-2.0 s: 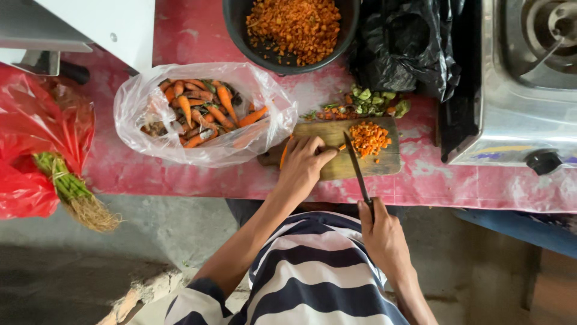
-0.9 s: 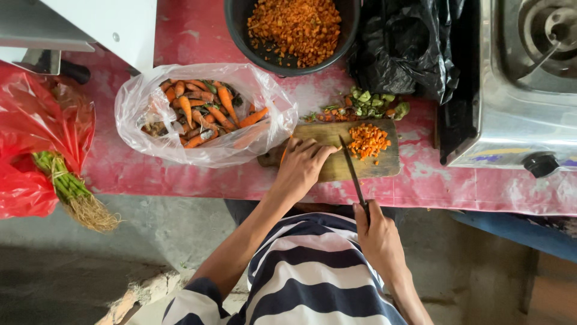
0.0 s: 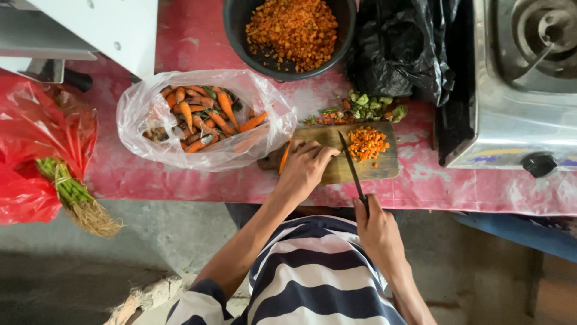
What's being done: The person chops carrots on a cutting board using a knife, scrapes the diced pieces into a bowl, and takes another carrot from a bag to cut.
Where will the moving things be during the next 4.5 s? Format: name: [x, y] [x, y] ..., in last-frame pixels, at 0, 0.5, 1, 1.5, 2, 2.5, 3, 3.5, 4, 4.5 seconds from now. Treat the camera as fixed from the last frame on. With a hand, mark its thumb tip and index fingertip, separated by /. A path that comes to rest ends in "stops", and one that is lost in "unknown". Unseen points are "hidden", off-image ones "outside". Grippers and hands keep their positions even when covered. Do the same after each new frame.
black-handled knife: [355, 175] [351, 175] [344, 180] [358, 172] [360, 176] [352, 176] [349, 173] stops
thin carrot strip: [284, 158] [284, 158] [288, 140] [309, 143] [332, 147] [333, 149] hidden hidden hidden hidden
left hand: [326, 158]/[334, 151] [330, 157]/[333, 151] [315, 157]/[315, 145] [301, 159]/[304, 148] [317, 155]/[330, 146] [326, 162]/[336, 151] [330, 158]/[333, 153] [329, 158]/[332, 152] [324, 159]/[333, 151] [326, 163]/[334, 155]
right hand: [358, 202]/[364, 207] [353, 199]/[358, 199] [350, 206]/[355, 209] [362, 199]/[368, 208] [365, 205]/[371, 213] [354, 204]/[361, 206] [351, 199]/[359, 203] stops

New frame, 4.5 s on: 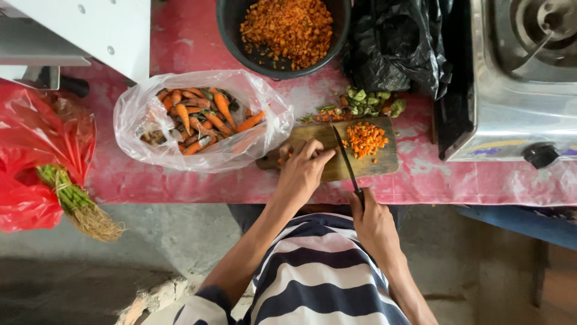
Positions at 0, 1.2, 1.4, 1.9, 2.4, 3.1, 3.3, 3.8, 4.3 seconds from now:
black-handled knife: [350, 169] [348, 175] [352, 178] stops
right hand: [353, 196]/[359, 198] [349, 198]/[356, 202] [357, 204]/[363, 210] [353, 204]/[361, 210] [350, 201]/[357, 206] [348, 203]/[356, 209] [351, 208]/[358, 213] [352, 210]/[360, 216] [353, 206]/[360, 211]

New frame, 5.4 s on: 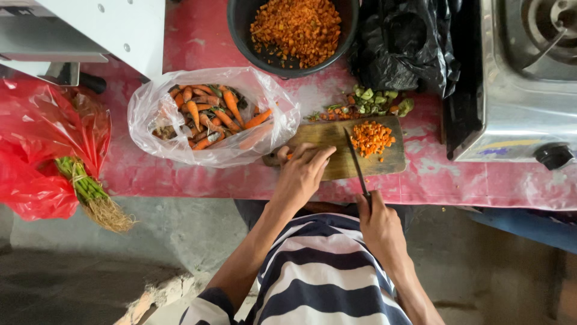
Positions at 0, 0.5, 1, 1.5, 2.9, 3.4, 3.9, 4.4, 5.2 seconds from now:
thin carrot strip: [289, 156] [305, 154] [320, 152] [334, 150] [337, 150] [334, 148] stops
left hand: [327, 163]/[331, 149] [315, 156]/[316, 139] [331, 156]/[334, 151] stops
right hand: [360, 197]/[368, 201] [356, 202]/[361, 206] [366, 205]/[373, 214] [366, 212]/[375, 222] [358, 199]/[368, 203] [359, 201]/[367, 206] [353, 197]/[365, 196] [357, 198]/[366, 202] [350, 194]/[359, 199]

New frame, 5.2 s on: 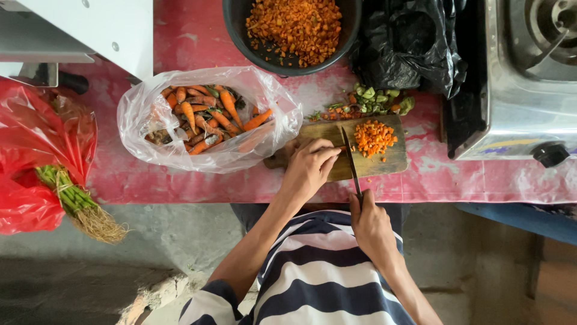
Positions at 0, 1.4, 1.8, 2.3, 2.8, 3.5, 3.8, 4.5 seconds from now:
black-handled knife: [353, 170] [352, 175] [346, 171] [373, 176] [367, 182] [356, 174] [360, 170] [353, 169]
right hand: [353, 196]/[362, 200] [356, 201]/[363, 208] [347, 197]/[358, 201] [376, 203]/[381, 203] [370, 213]/[371, 208] [358, 204]/[364, 193] [365, 198]/[366, 193] [359, 193]/[361, 183]

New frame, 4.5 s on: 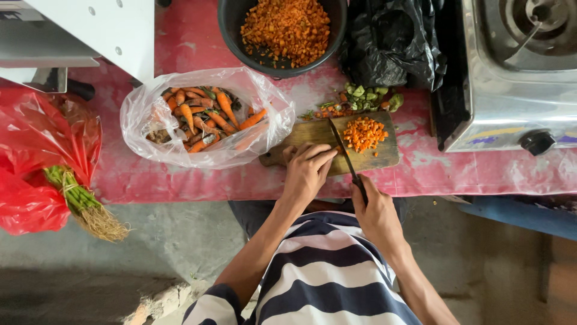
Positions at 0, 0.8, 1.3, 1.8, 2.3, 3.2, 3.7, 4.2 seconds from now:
black-handled knife: [349, 164] [347, 164] [358, 164] [352, 168] [346, 167] [349, 173] [372, 167] [344, 180]
left hand: [331, 159]/[336, 152] [332, 159]/[334, 154] [333, 157]/[332, 151] [331, 160]/[333, 155] [331, 158]/[332, 152] [318, 162]/[334, 144] [320, 153]/[329, 138] [313, 161]/[307, 142]
right hand: [355, 188]/[357, 178] [351, 188]/[355, 178] [362, 190]/[360, 191] [359, 195]/[357, 193] [352, 192]/[356, 181] [360, 198]/[366, 179] [378, 200]/[378, 200] [355, 203]/[354, 205]

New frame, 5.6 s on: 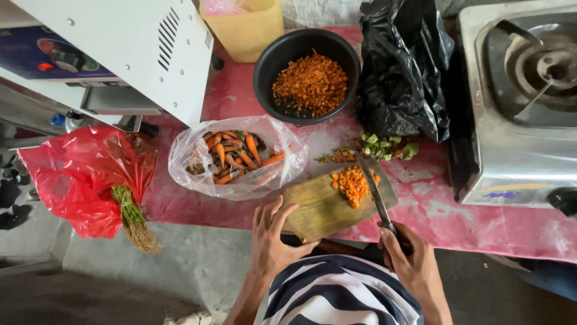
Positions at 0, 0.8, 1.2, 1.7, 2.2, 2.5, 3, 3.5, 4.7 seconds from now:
black-handled knife: [376, 196] [350, 204] [323, 192] [315, 121] [321, 106] [358, 92] [374, 189] [369, 195] [356, 197]
wooden cutting board: [332, 200] [325, 196] [301, 169] [261, 129] [250, 111] [269, 133] [313, 196] stops
small pile of diced carrot: [353, 183] [348, 174] [324, 144] [312, 104] hidden hidden hidden hidden hidden
whole small carrot: [273, 159] [273, 159] [273, 159] [273, 159] [273, 159] [273, 159] [273, 159] [273, 159] [248, 157]
left hand: [314, 242]/[295, 205] [310, 235]/[277, 184] [283, 216]/[243, 155] [251, 159]/[220, 97] [241, 147]/[202, 83] [249, 180]/[207, 114] [295, 230]/[277, 180] [290, 219]/[283, 188] [238, 159]/[228, 151]
right hand: [384, 232]/[379, 230] [361, 235]/[362, 234] [336, 215]/[337, 206] [320, 133]/[323, 149] [330, 119]/[327, 132] [370, 119]/[364, 123] [376, 212]/[380, 205] [371, 214]/[380, 204] [360, 219]/[371, 208]

